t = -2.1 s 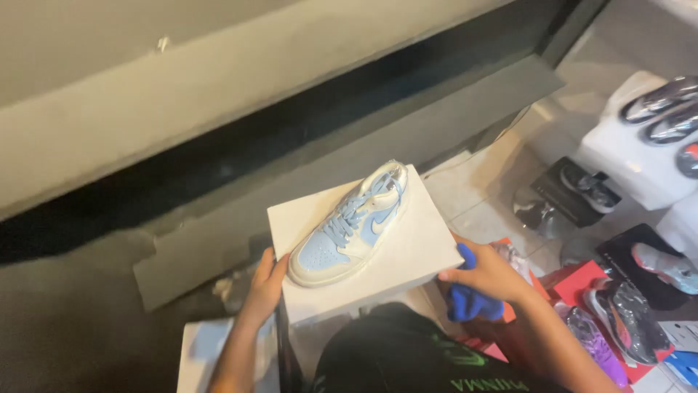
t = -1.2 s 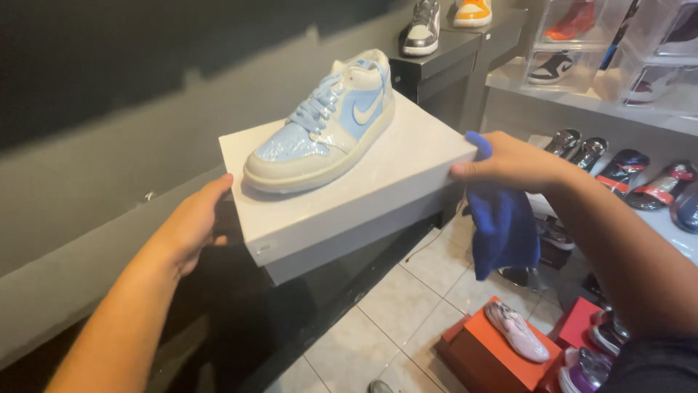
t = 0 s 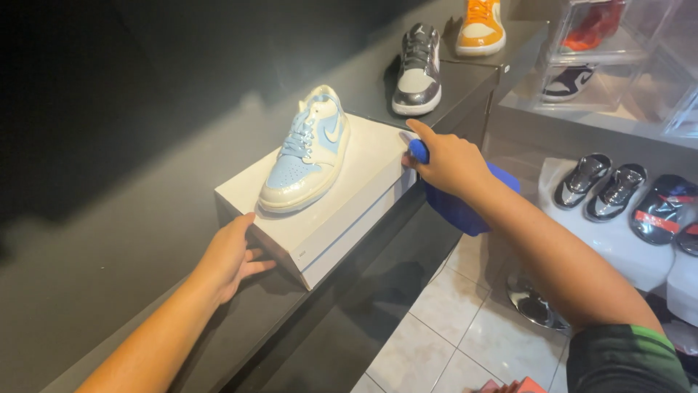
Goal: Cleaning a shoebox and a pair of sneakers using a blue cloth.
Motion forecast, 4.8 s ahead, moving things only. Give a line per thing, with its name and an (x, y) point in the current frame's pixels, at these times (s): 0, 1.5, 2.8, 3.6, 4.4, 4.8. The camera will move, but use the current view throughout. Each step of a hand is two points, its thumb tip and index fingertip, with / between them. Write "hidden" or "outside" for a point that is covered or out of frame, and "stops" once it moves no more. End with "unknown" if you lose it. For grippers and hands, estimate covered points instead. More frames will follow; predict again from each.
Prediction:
white shoebox: (322, 196) (244, 164) hidden hidden hidden hidden
light blue and white sneaker: (308, 155) (216, 114) hidden hidden hidden hidden
blue cloth: (464, 202) (330, 92) outside outside outside outside
left hand: (254, 211)/(242, 224) (213, 187)/(196, 155) outside outside outside outside
right hand: (407, 159)/(411, 125) (285, 74)/(250, 21) outside outside outside outside

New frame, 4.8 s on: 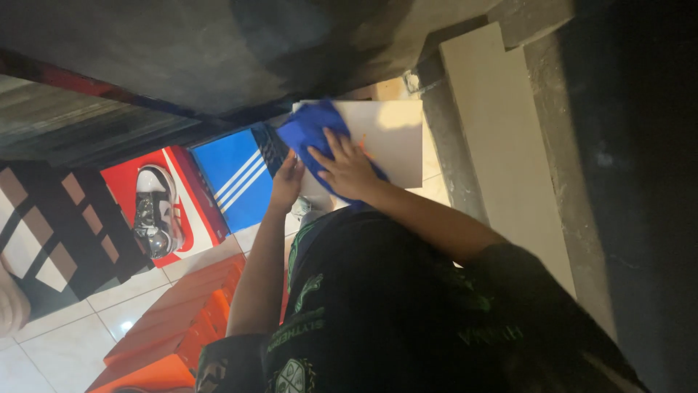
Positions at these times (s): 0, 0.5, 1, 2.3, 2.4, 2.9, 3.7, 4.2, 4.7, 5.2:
blue cloth: (324, 144) (329, 142) (337, 131) (371, 135) (380, 149) (362, 137) (366, 147) (328, 141) (337, 115) (409, 115)
white shoebox with gold Jordan logo: (362, 147) (364, 146) (371, 144) (381, 144) (379, 144) (374, 142) (370, 140) (372, 128) (369, 126) (365, 128)
left hand: (306, 156)/(301, 148) (306, 157)/(303, 145) (288, 147)/(308, 140) (320, 155)/(304, 132) (320, 155)/(312, 137) (316, 154)/(310, 134) (315, 152)/(308, 139) (284, 134)/(303, 129) (282, 135)/(305, 125) (283, 141)/(303, 134)
right hand: (318, 173)/(308, 150) (309, 157)/(300, 128) (315, 154)/(313, 118) (347, 161)/(349, 124) (360, 178)/(357, 144) (340, 164)/(336, 127) (359, 185)/(348, 159) (317, 170)/(303, 138) (316, 136)/(313, 98) (383, 124)/(393, 94)

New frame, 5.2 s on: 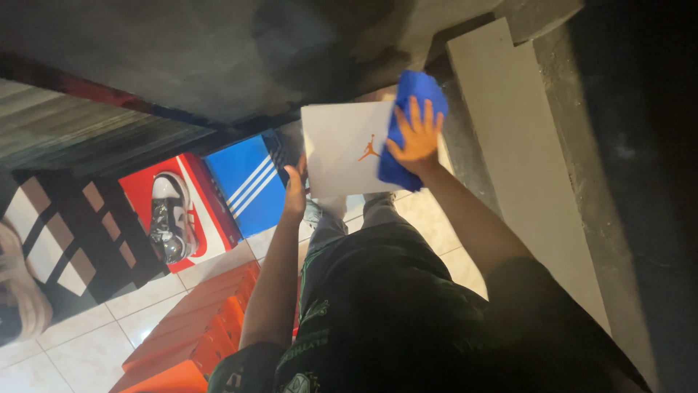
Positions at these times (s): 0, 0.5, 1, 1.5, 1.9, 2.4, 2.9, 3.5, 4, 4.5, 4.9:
blue cloth: (412, 131) (403, 152) (337, 161) (368, 136) (407, 158) (333, 162) (387, 141) (412, 132) (397, 129) (343, 134) (431, 119)
white shoebox with gold Jordan logo: (368, 147) (368, 150) (374, 151) (371, 157) (369, 154) (375, 151) (380, 155) (384, 164) (385, 161) stops
left hand: (285, 164)/(306, 153) (283, 169)/(307, 156) (282, 173)/(299, 156) (282, 175)/(308, 161) (282, 175)/(308, 160) (299, 166)/(308, 153) (326, 160)/(317, 167) (329, 164)/(321, 173) stops
right hand: (386, 140)/(396, 110) (385, 173)/(382, 140) (322, 187)/(311, 157) (344, 150)/(344, 116) (387, 182)/(383, 151) (323, 187)/(306, 157) (365, 118)/(369, 96) (386, 130)/(382, 119) (371, 130)/(365, 115) (321, 135)/(316, 116) (414, 125)/(408, 115)

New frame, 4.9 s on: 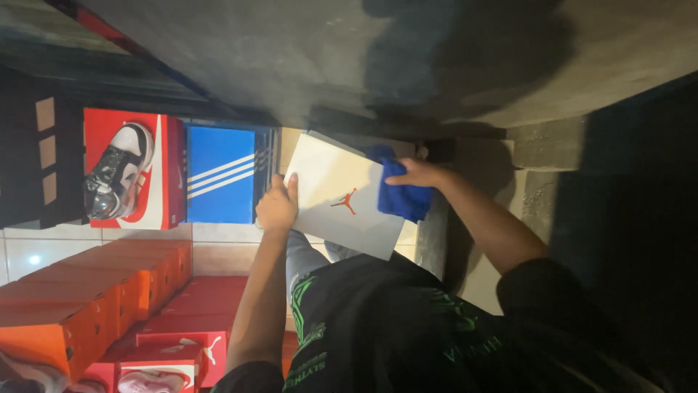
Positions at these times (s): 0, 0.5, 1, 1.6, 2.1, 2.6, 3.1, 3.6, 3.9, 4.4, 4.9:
blue cloth: (402, 186) (328, 166) (392, 187) (390, 188) (317, 162) (401, 191) (344, 175) (367, 184) (330, 168) (394, 197) (347, 178)
right hand: (385, 184)/(385, 171) (306, 160)/(308, 138) (371, 181)/(375, 169) (364, 176)/(381, 163) (293, 150)/(308, 131) (379, 179)/(392, 174) (323, 165)/(335, 151) (346, 172)/(357, 159) (309, 157)/(326, 140) (377, 183)/(388, 175) (326, 170)/(337, 147)

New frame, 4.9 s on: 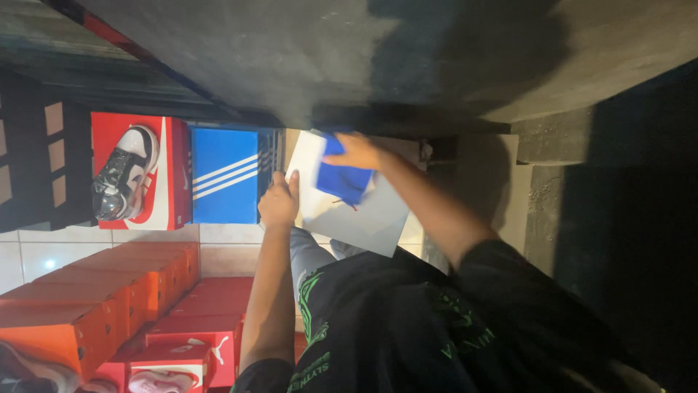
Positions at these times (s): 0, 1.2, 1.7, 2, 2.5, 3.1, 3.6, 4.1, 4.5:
blue cloth: (344, 171) (365, 209) (323, 174) (405, 197) (391, 208) (395, 217) (399, 178) (405, 190) (392, 228)
white shoebox with gold Jordan logo: (349, 195) (345, 192) (364, 193) (364, 187) (370, 184) (357, 179) stops
left hand: (294, 174)/(285, 184) (297, 173)/(287, 177) (280, 160)/(304, 166) (287, 160)/(310, 169) (293, 154)/(312, 166) (311, 154)/(294, 158) stops
right hand: (322, 164)/(333, 141) (340, 219)/(347, 187) (302, 188)/(309, 156) (376, 199)/(391, 172) (361, 212)/(375, 193) (360, 216)/(387, 195) (411, 166)/(424, 160) (420, 174)/(428, 172) (404, 208)/(405, 209)

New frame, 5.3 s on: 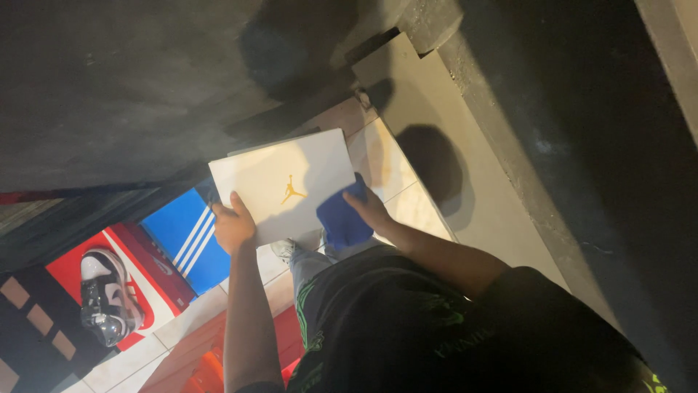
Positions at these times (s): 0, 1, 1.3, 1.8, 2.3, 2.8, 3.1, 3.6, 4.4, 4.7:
blue cloth: (345, 214) (330, 160) (342, 203) (330, 158) (350, 229) (365, 204) (355, 201) (361, 193) (379, 191) (315, 222)
white shoebox with gold Jordan logo: (289, 188) (290, 187) (289, 187) (290, 190) (288, 190) (310, 183) (323, 175) (325, 173) stops
left hand: (233, 193)/(225, 208) (233, 195)/(226, 209) (233, 195)/(227, 210) (234, 195)/(228, 210) (237, 195)/(228, 210) (262, 192)/(241, 185) (288, 184)/(257, 177) (289, 192)/(259, 185) (291, 193)/(267, 186) (296, 187)/(264, 179)
right hand: (335, 190)/(346, 185) (327, 137)/(339, 134) (336, 179)/(347, 172) (324, 136)/(334, 134) (352, 204)/(358, 204) (388, 187)/(388, 195) (381, 189)/(375, 194) (387, 184)/(380, 185) (407, 181)/(388, 174) (344, 203)/(330, 208)

